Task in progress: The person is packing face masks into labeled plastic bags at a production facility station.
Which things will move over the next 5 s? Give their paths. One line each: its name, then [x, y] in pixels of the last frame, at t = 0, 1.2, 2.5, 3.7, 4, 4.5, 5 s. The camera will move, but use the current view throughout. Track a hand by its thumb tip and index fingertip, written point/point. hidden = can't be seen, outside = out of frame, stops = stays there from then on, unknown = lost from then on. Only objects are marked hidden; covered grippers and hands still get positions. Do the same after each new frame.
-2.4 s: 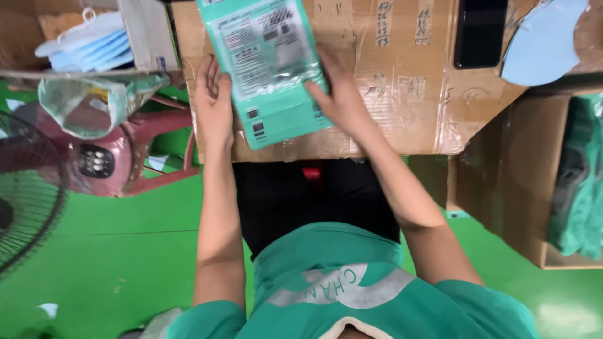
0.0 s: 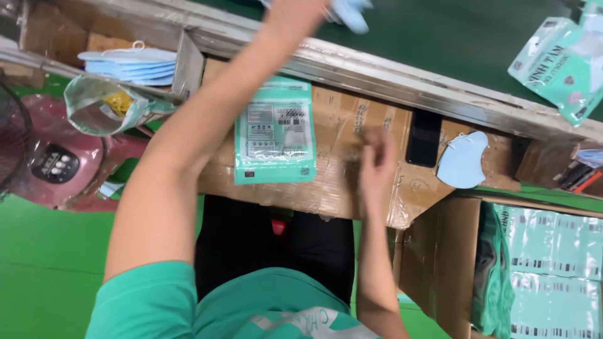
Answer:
bundle of blue face masks: [344, 11] [379, 189] [303, 171] [342, 166] [344, 153] [336, 163] [339, 178]
teal labeled plastic bag: [274, 132] [274, 132] [268, 120] [315, 124] [320, 129] [336, 160] [351, 178]
left hand: [333, 24]/[338, 10] [362, 198]/[368, 153] [276, 171]/[278, 156] [325, 168]/[322, 159] [327, 176]/[328, 170] [325, 194]/[333, 185] [304, 166]/[312, 154]
right hand: [368, 146]/[383, 125] [358, 192]/[415, 161] [319, 174]/[322, 163] [354, 171]/[361, 161] [345, 180]/[339, 172] [359, 184]/[366, 179] [389, 183]/[405, 171]

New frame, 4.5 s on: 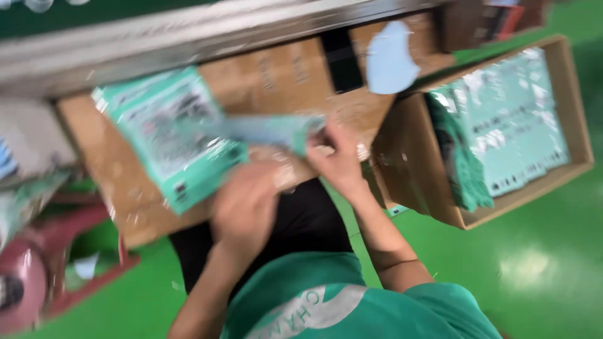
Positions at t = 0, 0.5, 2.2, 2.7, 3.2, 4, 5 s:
stack of teal plastic bags: [170, 132] [170, 132] [170, 132] [170, 132] [170, 132] [170, 132] [160, 89]
bundle of blue face masks: [273, 132] [277, 160] hidden hidden hidden hidden hidden
teal labeled plastic bag: [269, 132] [277, 158] hidden hidden hidden hidden hidden
left hand: [271, 184]/[273, 173] [233, 166]/[234, 148] unknown
right hand: [308, 141]/[313, 132] [332, 135]/[343, 114] [281, 143]/[280, 126] [276, 135]/[275, 124] [287, 133]/[282, 121] [217, 67]/[216, 45] [196, 85]/[197, 46]

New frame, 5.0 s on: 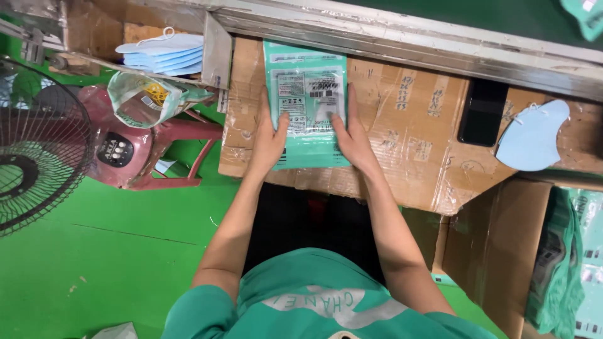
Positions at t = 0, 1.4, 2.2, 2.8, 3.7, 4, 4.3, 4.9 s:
stack of teal plastic bags: [306, 104] [293, 119] stops
bundle of blue face masks: hidden [410, 161] [414, 162] [420, 147] [357, 158] [362, 150] [364, 135] [344, 181]
teal labeled plastic bag: hidden [304, 119] [304, 119] [304, 116] [332, 103] [336, 113] [335, 113] [333, 169]
left hand: [285, 114]/[263, 88] [392, 184]/[393, 122] [402, 173]/[397, 132] [303, 150]/[310, 140] [332, 168]/[331, 161] [339, 159]/[339, 147] [335, 155]/[333, 146] [348, 182]/[349, 157]
right hand: [334, 115]/[352, 85] [398, 177]/[453, 143] [407, 179]/[439, 152] [429, 157]/[446, 142] [365, 153]/[372, 148] [366, 149]/[381, 136] [354, 171]/[348, 167] [366, 184]/[379, 172]

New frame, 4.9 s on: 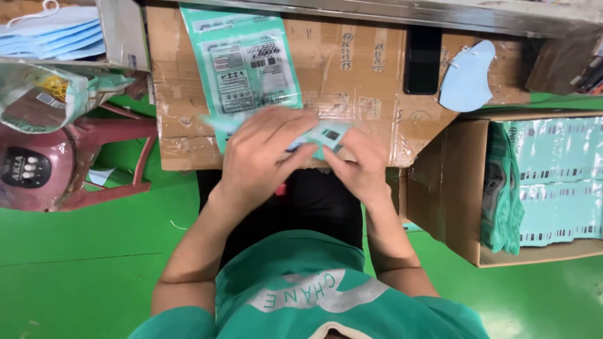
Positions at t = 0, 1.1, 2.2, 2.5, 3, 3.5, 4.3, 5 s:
bundle of blue face masks: [301, 141] [353, 143] [414, 154] [307, 135] hidden hidden outside outside
teal labeled plastic bag: [287, 132] [309, 152] [323, 169] [275, 124] outside stops
left hand: [306, 141]/[301, 111] [290, 143]/[288, 142] [316, 169]/[313, 162] [246, 112]/[249, 106] [202, 92]/[182, 68] [213, 88]/[186, 62] [222, 90]/[187, 62] [226, 87]/[183, 56]
right hand: [325, 141]/[336, 126] [340, 139]/[342, 136] [323, 172]/[327, 162] [350, 138]/[351, 127] [339, 50]/[339, 20] [268, 97]/[281, 53] [270, 93]/[285, 50] [275, 89]/[290, 49]

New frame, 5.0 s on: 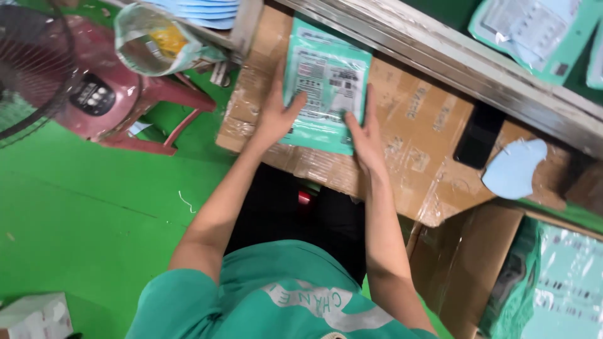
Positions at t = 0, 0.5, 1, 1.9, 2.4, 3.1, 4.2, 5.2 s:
bundle of blue face masks: hidden hidden outside [422, 172] [417, 177] [424, 158] [370, 161] [372, 132]
teal labeled plastic bag: hidden [325, 94] [325, 94] [325, 94] [325, 94] [325, 97] [391, 99] [385, 125]
left hand: [304, 97]/[281, 59] [288, 58]/[285, 22] outside [400, 189]/[414, 125] [393, 176]/[409, 136] [309, 143]/[321, 131] [337, 148]/[333, 127] [360, 191]/[359, 184]
right hand: [345, 114]/[368, 86] [382, 112]/[377, 94] [384, 112]/[379, 94] [416, 183]/[465, 160] [419, 192]/[456, 167] [436, 168]/[444, 157] [383, 159]/[395, 153] [379, 168]/[389, 154]

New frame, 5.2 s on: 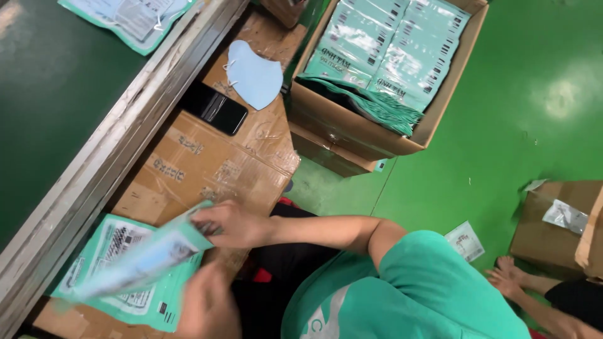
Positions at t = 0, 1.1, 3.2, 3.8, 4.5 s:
bundle of blue face masks: [151, 259] [204, 287] hidden hidden hidden
teal labeled plastic bag: [137, 259] [205, 274] outside hidden hidden
bundle of blue face masks: hidden hidden hidden [209, 177] [222, 169]
left hand: [217, 269]/[212, 266] [162, 300]/[160, 298] outside [243, 198]/[162, 193] [228, 191]/[190, 178]
right hand: [198, 243]/[186, 228] [213, 218]/[207, 209] [181, 174]/[152, 144] [228, 201]/[201, 145] [238, 193]/[219, 128]

